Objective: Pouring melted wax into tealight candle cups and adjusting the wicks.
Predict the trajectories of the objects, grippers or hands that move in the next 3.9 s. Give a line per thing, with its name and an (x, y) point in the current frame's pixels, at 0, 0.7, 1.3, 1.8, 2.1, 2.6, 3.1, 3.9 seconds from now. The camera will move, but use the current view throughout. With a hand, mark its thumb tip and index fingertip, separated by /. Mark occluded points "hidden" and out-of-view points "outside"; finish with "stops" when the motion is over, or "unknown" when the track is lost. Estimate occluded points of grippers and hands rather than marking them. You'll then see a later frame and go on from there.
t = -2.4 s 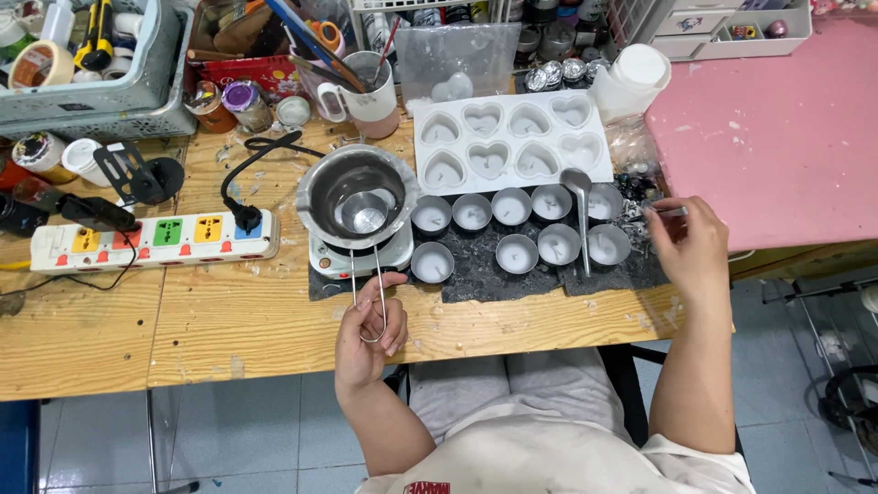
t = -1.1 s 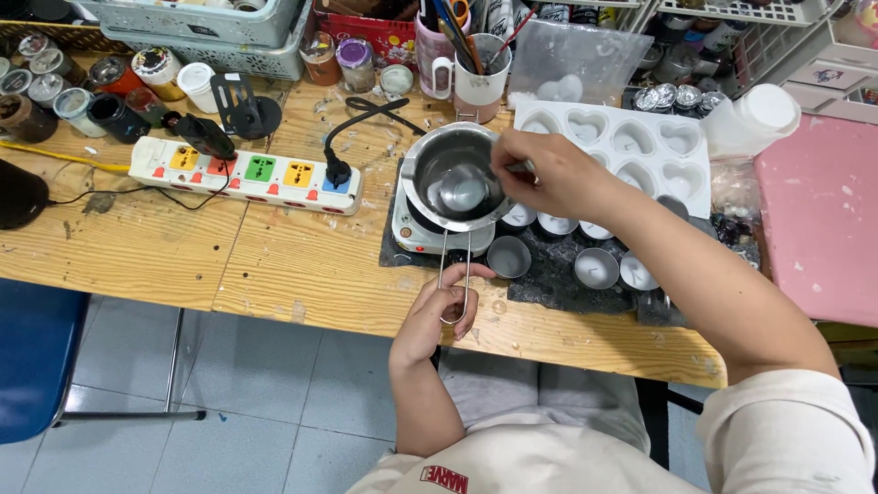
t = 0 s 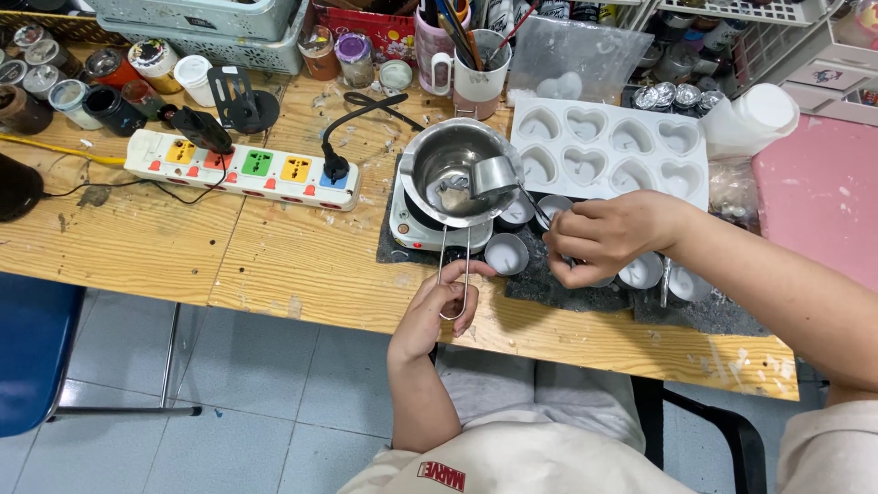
metal tweezers: (539, 215) (537, 213) (549, 192) (591, 138) (583, 139) (682, 174) (628, 251) (620, 252)
aluminium tealight cup: (492, 177) (489, 181) (498, 170) (510, 166) (509, 167) (578, 183) (560, 249) (551, 257)
right hand: (564, 240)/(560, 250) (560, 236)/(558, 252) (564, 218)/(560, 218) (584, 142)/(595, 127) (570, 144)/(579, 131) (666, 174)/(684, 161) (618, 252)/(625, 242) (602, 253)/(616, 241)

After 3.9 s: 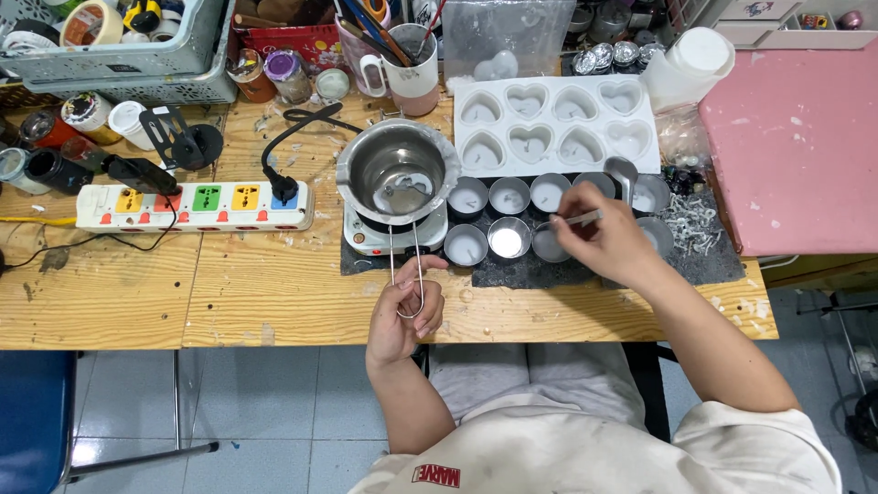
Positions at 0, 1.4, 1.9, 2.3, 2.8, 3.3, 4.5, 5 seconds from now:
metal tweezers: (568, 222) (712, 210) (713, 191) (448, 212) (405, 197) (394, 193) (428, 176) (551, 163)
left hand: (409, 277)/(443, 266) (402, 270)/(426, 288) stops
right hand: (551, 227)/(562, 213) (706, 222)/(717, 223) (713, 199)/(726, 195) (458, 219)/(451, 199) (410, 210)/(400, 192) (410, 203)/(403, 190) (432, 186)/(431, 171) (558, 168)/(571, 152)

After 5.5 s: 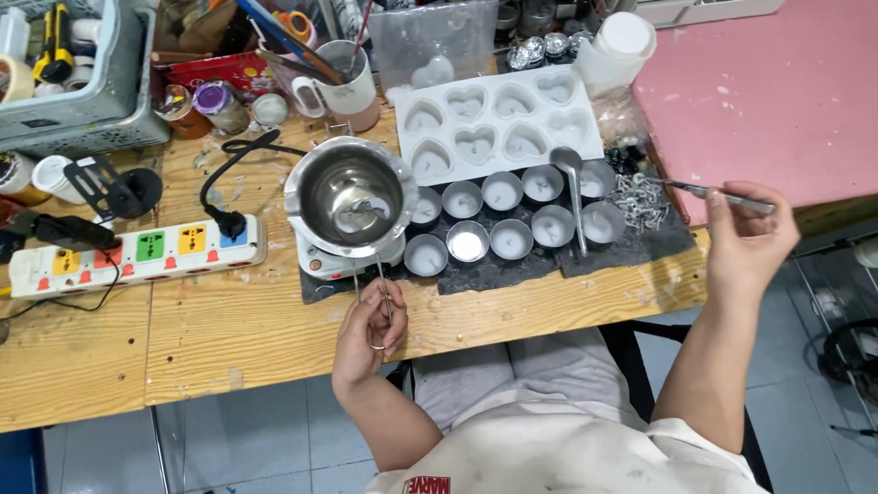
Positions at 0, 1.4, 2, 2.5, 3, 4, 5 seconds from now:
steel melting pot with wire handle: (350, 195) (346, 196) (341, 199) (330, 205) stops
metal tweezers: (713, 193) (551, 255) (570, 234) (555, 244) (555, 246) (657, 182) (628, 201)
left hand: (373, 290)/(396, 301) (372, 293)/(395, 303) (373, 292)/(395, 304) (356, 287)/(386, 295) (306, 302)/(399, 266) (501, 279)/(497, 276) (490, 273)/(483, 256)
right hand: (714, 192)/(738, 185) (554, 264)/(553, 255) (574, 234)/(579, 226) (563, 244)/(567, 234) (561, 250)/(566, 237) (655, 187)/(661, 185) (488, 250)/(511, 215)

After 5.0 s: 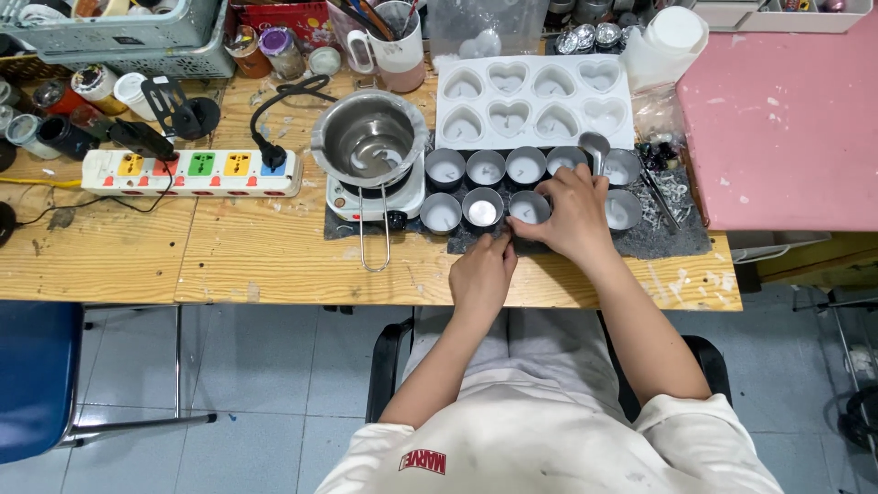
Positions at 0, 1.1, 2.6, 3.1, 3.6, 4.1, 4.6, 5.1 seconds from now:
aluminium tealight cup: (527, 210) (526, 211) (539, 196) (535, 198) (555, 183) (554, 184) (527, 169) (381, 138)
left hand: (510, 249)/(506, 233) (512, 249)/(500, 222) (508, 249)/(502, 215) (516, 246)/(514, 237) (509, 255)/(519, 217) (518, 251)/(521, 223) (550, 275)/(553, 230) (457, 261)/(478, 259)
right hand: (512, 226)/(541, 197) (509, 227)/(530, 193) (527, 198)/(549, 177) (519, 206)/(543, 180) (539, 187)/(565, 158) (536, 199)/(565, 155) (520, 194)/(543, 136) (389, 165)/(358, 105)

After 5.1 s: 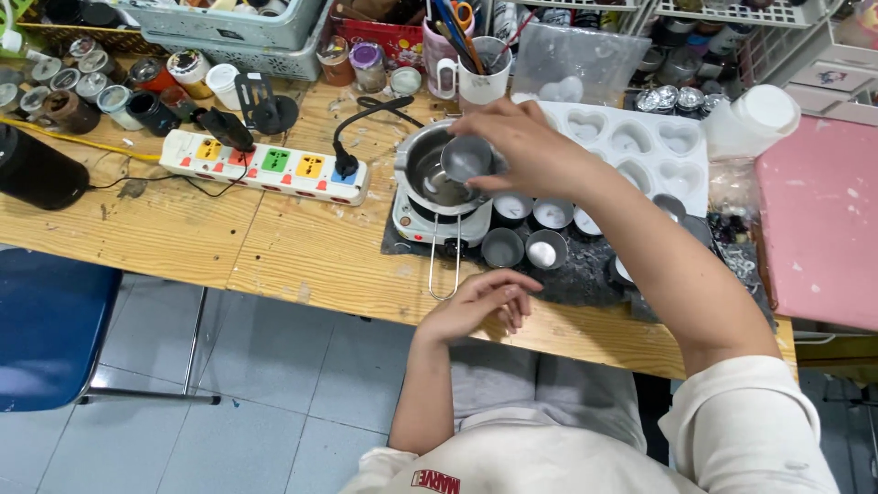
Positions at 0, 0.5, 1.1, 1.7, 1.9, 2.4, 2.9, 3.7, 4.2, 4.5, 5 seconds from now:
aluminium tealight cup: (466, 159) (458, 179) (455, 179) (455, 179) (455, 179) (455, 179) (455, 179) (451, 175) (459, 190) (443, 176) (446, 195)
long metal spoon: (671, 210) (671, 210) (671, 210) (671, 210) (696, 231) (719, 212) (578, 158) (477, 171) (481, 180) (464, 174) (465, 188)
left hand: (516, 288)/(536, 290) (472, 274)/(496, 277) (429, 246)/(471, 252) (436, 251)/(467, 254) (435, 254)/(467, 258) (438, 257)/(468, 264) (440, 264)/(470, 274) stops
right hand: (471, 186)/(456, 126) (473, 199)/(452, 165) (617, 234)/(617, 193) (689, 258)/(702, 252) (664, 253)/(685, 255) (701, 239)/(713, 231) (606, 196)/(594, 173) (485, 197)/(487, 186) (490, 198)/(491, 189) (475, 194)/(479, 184) (480, 205)/(475, 194)

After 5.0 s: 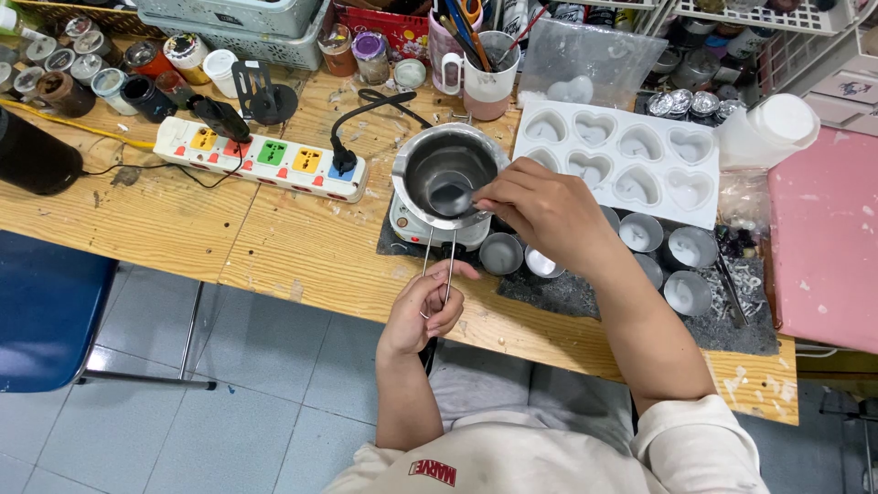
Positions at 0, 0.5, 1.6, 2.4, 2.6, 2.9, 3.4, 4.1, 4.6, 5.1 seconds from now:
aluminium tealight cup: (449, 193) (445, 176) (442, 188) (464, 184) (463, 184) (446, 194) (443, 176) (452, 177) (464, 173) (451, 168)
long metal spoon: (469, 199) (468, 185) (472, 197) (479, 191) (477, 191) (465, 201) (469, 189) (474, 185) (484, 182) (476, 173)
left hand: (440, 271)/(472, 276) (445, 270)/(473, 268) (458, 275)/(475, 274) (460, 277)/(477, 275) (460, 275)/(477, 274) (460, 274)/(477, 273) (463, 276)/(477, 266) (456, 268)/(467, 259) (478, 276)/(486, 249) (471, 273)/(483, 260)
right hand: (484, 211)/(480, 199) (481, 197)/(483, 187) (484, 193)/(484, 187) (488, 192)/(493, 185) (483, 193)/(491, 187) (480, 211)/(481, 199) (486, 199)/(486, 185) (503, 206)/(490, 189) (512, 208)/(502, 194) (495, 203)/(491, 186)

